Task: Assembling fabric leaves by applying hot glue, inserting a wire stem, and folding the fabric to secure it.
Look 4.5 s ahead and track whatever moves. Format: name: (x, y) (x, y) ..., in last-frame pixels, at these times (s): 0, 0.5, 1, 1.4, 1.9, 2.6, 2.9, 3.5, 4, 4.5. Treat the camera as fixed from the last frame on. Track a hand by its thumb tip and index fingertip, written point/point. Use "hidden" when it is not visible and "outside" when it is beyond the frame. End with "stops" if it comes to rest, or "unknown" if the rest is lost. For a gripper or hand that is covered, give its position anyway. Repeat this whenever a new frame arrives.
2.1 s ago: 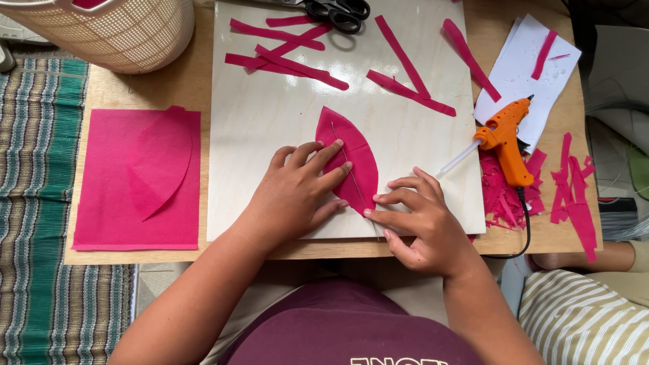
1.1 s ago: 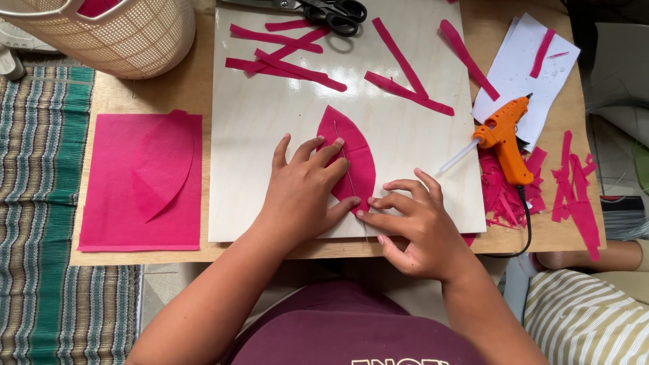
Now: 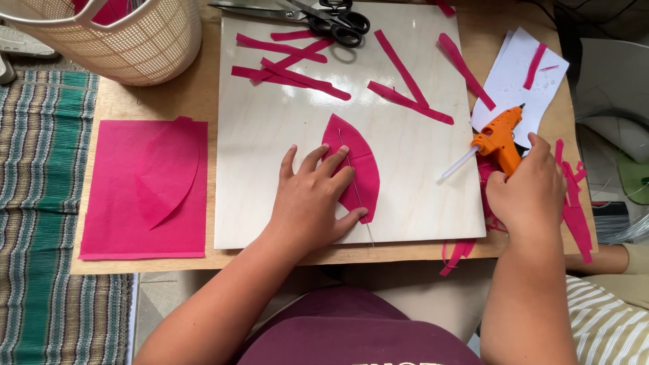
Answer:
orange hot glue gun: (501, 135) (515, 134) (547, 118) (414, 135) (386, 133) (384, 132) (383, 132) (383, 134) stops
right hand: (507, 175)/(535, 136) (513, 170)/(546, 139) (535, 147)/(524, 154) (421, 147)/(422, 184) (397, 147)/(401, 175) (394, 144)/(399, 174) (391, 143)/(398, 171) (391, 147)/(400, 173) (394, 150)/(400, 170) (388, 151)/(401, 175)

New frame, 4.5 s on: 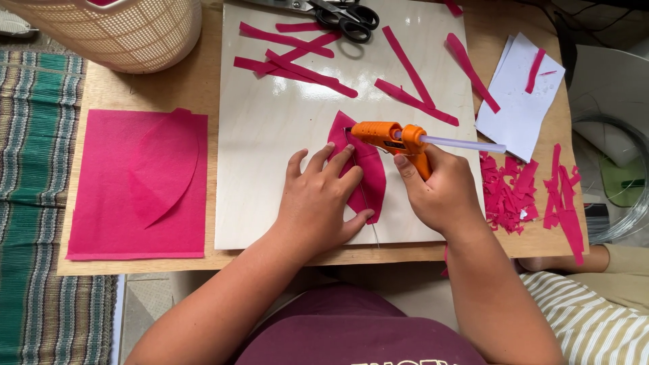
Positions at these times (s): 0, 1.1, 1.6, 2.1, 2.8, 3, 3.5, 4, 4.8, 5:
orange hot glue gun: (392, 139) (379, 151) (551, 109) (508, 128) (500, 135) stops
narrow pink fabric strip: (472, 72) (472, 72) (472, 72) (472, 72) (472, 72) (474, 76) (489, 19) (409, 198) (359, 178) (359, 177)
right hand: (399, 152)/(410, 177) (393, 174)/(398, 170) (539, 144)/(588, 109) (508, 161)/(541, 132) (491, 65)/(494, 56) (456, 48)/(464, 50) outside (418, 157)/(418, 161) (354, 143)/(349, 130) (354, 145)/(349, 130)

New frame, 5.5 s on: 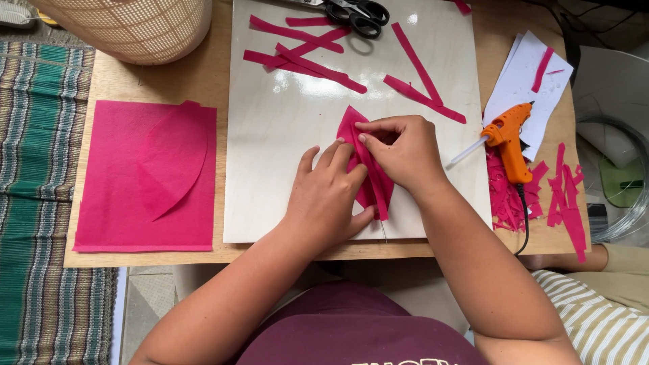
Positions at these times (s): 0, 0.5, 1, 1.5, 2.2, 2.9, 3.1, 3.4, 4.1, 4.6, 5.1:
narrow pink fabric strip: (371, 170) (373, 174) (377, 187) (375, 188) (371, 171) (377, 184) (375, 181) (373, 170) (384, 166) (394, 127) (397, 137)
right hand: (366, 136)/(358, 122) (364, 138)/(355, 124) (364, 138)/(353, 128) (365, 141)/(356, 138) (374, 126)/(368, 114) (362, 142)/(359, 138) (363, 143)/(360, 134) (370, 140)/(366, 123) (365, 129)/(364, 115) (371, 105)/(375, 93) (386, 123)/(391, 113)

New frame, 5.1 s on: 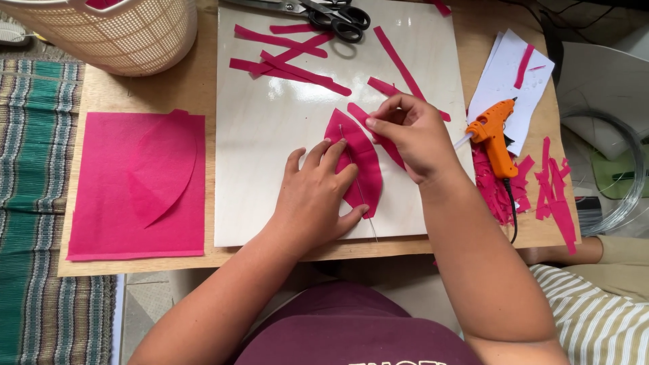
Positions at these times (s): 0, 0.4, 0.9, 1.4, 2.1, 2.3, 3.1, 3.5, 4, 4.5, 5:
orange hot glue gun: (493, 127) (493, 127) (493, 127) (493, 127) (494, 126) (502, 122) (386, 127) (383, 130) (386, 127) (380, 137) (504, 116)
narrow pink fabric strip: (381, 137) (395, 163) (400, 190) stops
right hand: (370, 124)/(374, 114) (396, 142)/(394, 128) (400, 164)/(405, 153) (448, 155)/(448, 144) (497, 155)/(513, 137) (492, 145)/(524, 133) (397, 133)/(399, 166) (395, 140)/(400, 171) (397, 140)/(401, 168) (384, 149)/(404, 172) (505, 147)/(520, 120)

